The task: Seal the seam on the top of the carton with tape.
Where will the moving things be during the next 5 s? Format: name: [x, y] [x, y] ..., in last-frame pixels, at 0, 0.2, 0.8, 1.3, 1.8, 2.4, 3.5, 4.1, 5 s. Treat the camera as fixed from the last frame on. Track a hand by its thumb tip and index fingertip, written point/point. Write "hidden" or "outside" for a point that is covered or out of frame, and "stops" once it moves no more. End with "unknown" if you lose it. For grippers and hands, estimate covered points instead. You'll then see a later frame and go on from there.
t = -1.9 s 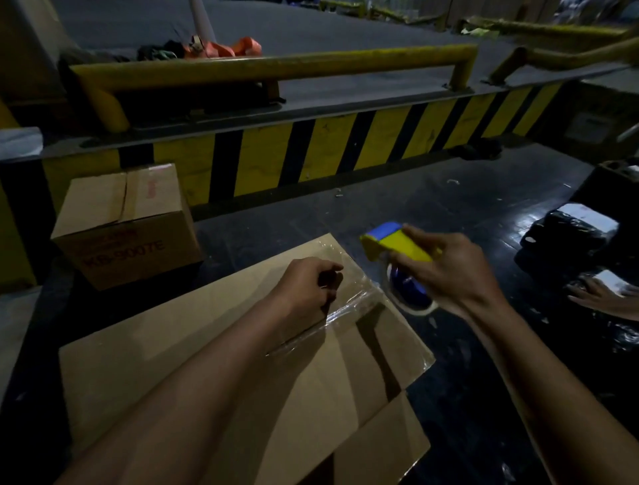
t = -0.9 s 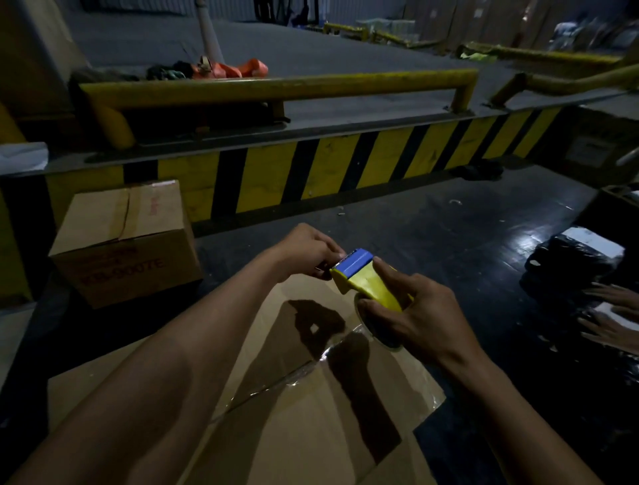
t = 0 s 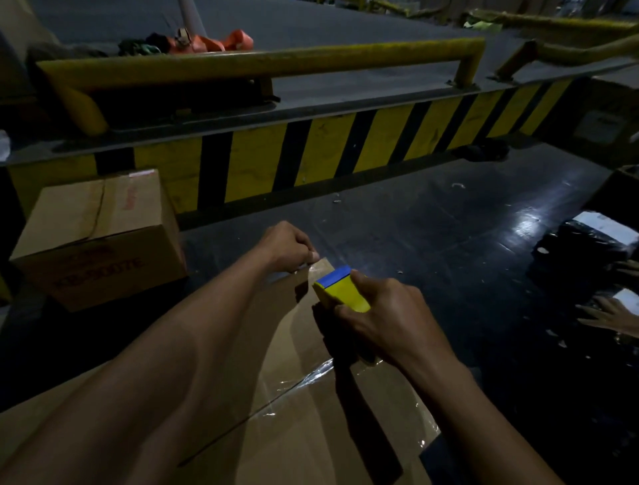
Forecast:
large brown Glodway carton with green stripe: [255, 410] [255, 410] [255, 410] [255, 410] [256, 412] [248, 417] [230, 440] [229, 437] [244, 444]
yellow and blue tape dispenser: [345, 297] [346, 298] [344, 307] [347, 309] [376, 350] [390, 351] [411, 415] [418, 429] [447, 462]
left hand: [316, 255]/[316, 258] [317, 258]/[317, 260] [305, 249]/[312, 245] [328, 272]/[327, 265] [324, 269]/[326, 269] [347, 293]/[340, 264] [373, 339]/[359, 285] [378, 339]/[370, 300] [400, 381]/[379, 315]
right hand: [335, 302]/[353, 260] [335, 304]/[352, 264] [331, 308]/[349, 274] [337, 316]/[353, 276] [371, 364]/[381, 328] [383, 363]/[388, 313] [411, 441]/[415, 379] [423, 458]/[422, 395] outside/[450, 431]

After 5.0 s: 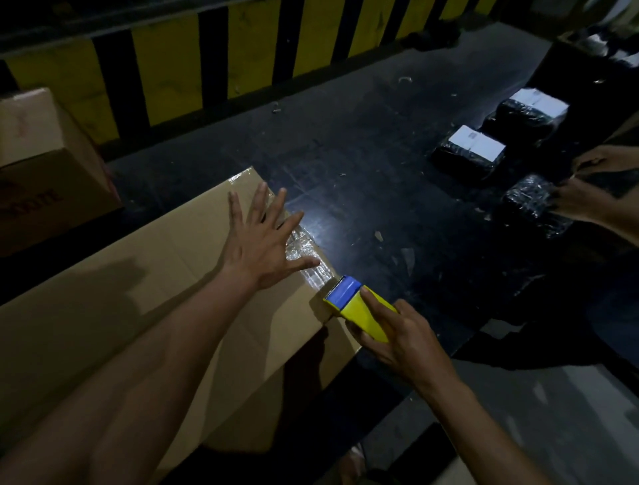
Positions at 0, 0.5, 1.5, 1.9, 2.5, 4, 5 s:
large brown Glodway carton with green stripe: [180, 325] [199, 326] [182, 340] [186, 343] [170, 353] stops
yellow and blue tape dispenser: [359, 309] [375, 322] [389, 294] [256, 294] outside outside outside
left hand: [318, 254]/[300, 203] [335, 268]/[322, 222] [325, 265]/[302, 222] [197, 305]/[187, 274] outside outside outside
right hand: [357, 332]/[362, 286] [373, 340]/[376, 298] [393, 308]/[382, 272] [251, 309]/[241, 261] outside outside outside

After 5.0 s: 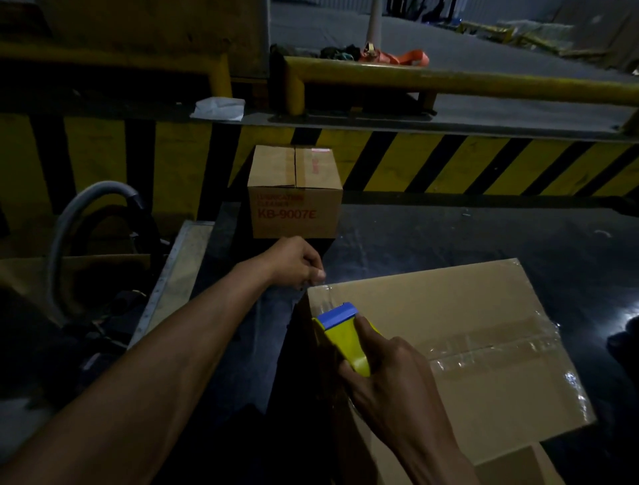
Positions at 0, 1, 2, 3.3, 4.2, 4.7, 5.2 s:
large brown Glodway carton with green stripe: [449, 370] [449, 370] [450, 391] [438, 379] [434, 378] [434, 374] [437, 380]
yellow and blue tape dispenser: [345, 338] [337, 348] [338, 404] [349, 380] [337, 387] [339, 391] [350, 421]
left hand: [323, 276]/[321, 279] [331, 285]/[322, 271] [323, 312]/[329, 308] [326, 318]/[322, 307] [327, 314]/[325, 315] [346, 337]/[328, 301] [353, 347]/[336, 311]
right hand: [340, 361]/[353, 301] [331, 361]/[350, 307] [334, 419]/[352, 349] [341, 383]/[359, 379] [330, 398]/[349, 389] [333, 400]/[348, 380] [346, 436]/[359, 406]

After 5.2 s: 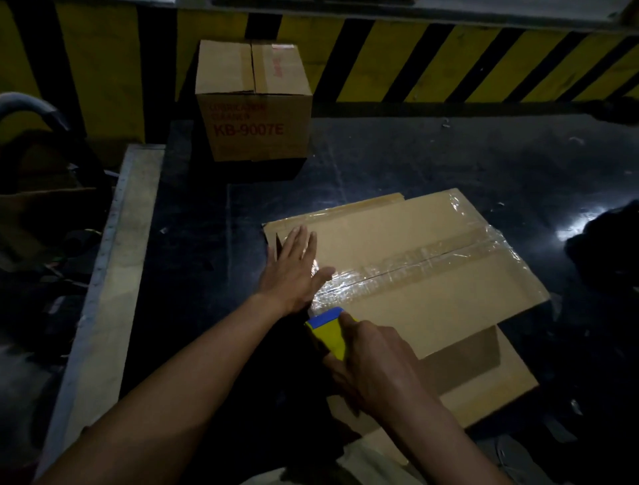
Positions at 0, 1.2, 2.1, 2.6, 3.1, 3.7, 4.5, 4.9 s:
large brown Glodway carton with green stripe: [414, 290] [415, 298] [422, 297] [425, 303] [423, 304] [429, 307] stops
yellow and blue tape dispenser: [329, 334] [352, 387] [365, 395] [366, 408] [390, 439] [403, 449] [404, 438] [392, 456]
left hand: [331, 266]/[312, 232] [336, 278]/[309, 244] [313, 296]/[308, 287] [327, 301]/[305, 279] [342, 307]/[305, 282] [358, 317]/[315, 286] [368, 331]/[314, 288] [365, 329]/[313, 287]
right hand: [326, 348]/[339, 319] [342, 396]/[369, 333] [352, 412]/[373, 341] [355, 426]/[380, 354] [386, 460]/[404, 378] [394, 467]/[416, 391] [398, 456]/[413, 390] [384, 468]/[393, 427]

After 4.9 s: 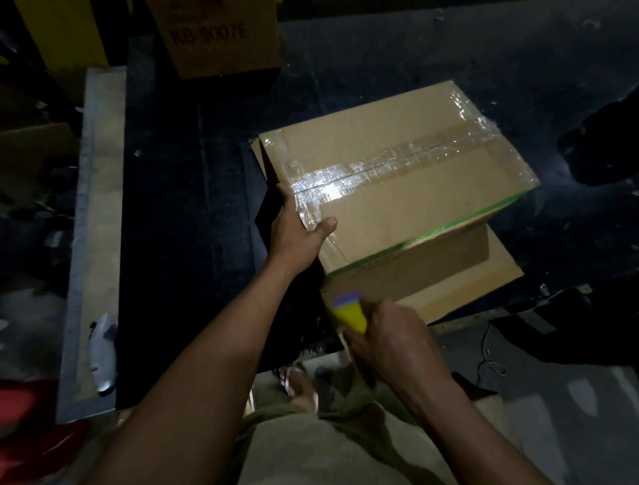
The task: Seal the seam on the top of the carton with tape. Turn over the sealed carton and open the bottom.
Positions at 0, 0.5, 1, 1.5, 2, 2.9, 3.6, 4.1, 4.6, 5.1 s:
large brown Glodway carton with green stripe: [397, 190] [384, 193] [388, 187] [385, 189] [393, 185] [381, 181] [374, 150] [393, 21] [386, 24] [394, 10]
yellow and blue tape dispenser: [350, 315] [406, 268] outside outside [591, 200] [620, 169] stops
left hand: [331, 218]/[279, 184] [319, 206]/[273, 167] [432, 184]/[417, 154] [436, 180]/[415, 158] [479, 174]/[458, 146] [318, 185]/[291, 171] [291, 137]/[251, 138] [272, 38]/[195, 0] outside/[189, 19] outside
right hand: [344, 326]/[356, 298] [392, 283]/[395, 239] [533, 193]/[556, 166] [573, 173]/[581, 168] [530, 209]/[528, 214] [488, 148]/[480, 147] [476, 110]/[483, 111] [531, 8]/outside outside outside

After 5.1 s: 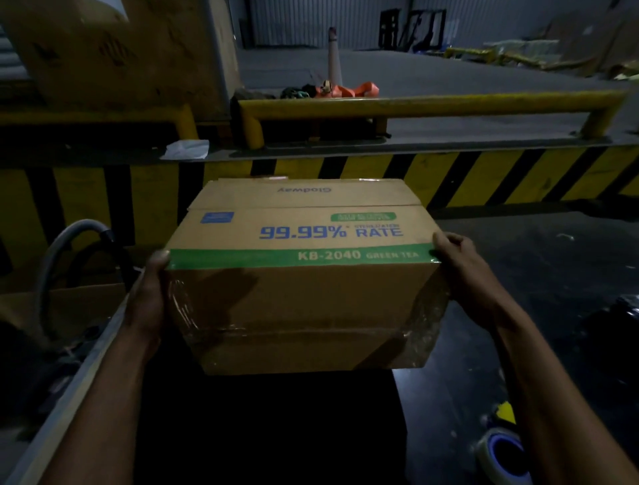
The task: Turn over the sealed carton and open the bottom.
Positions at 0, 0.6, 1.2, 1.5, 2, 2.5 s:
large brown Glodway carton with green stripe: [308, 270] [311, 275] [313, 325] [307, 326] [307, 324] [308, 320]
left hand: [164, 252]/[191, 253] [209, 317]/[182, 273] [206, 315]/[208, 311] [209, 341]/[214, 335] [220, 358]/[213, 363] [224, 359]/[205, 342]
right hand: [440, 232]/[432, 235] [415, 287]/[428, 259] [432, 305]/[429, 311] [420, 328]/[429, 298] [411, 344]/[410, 347] [401, 361]/[405, 342]

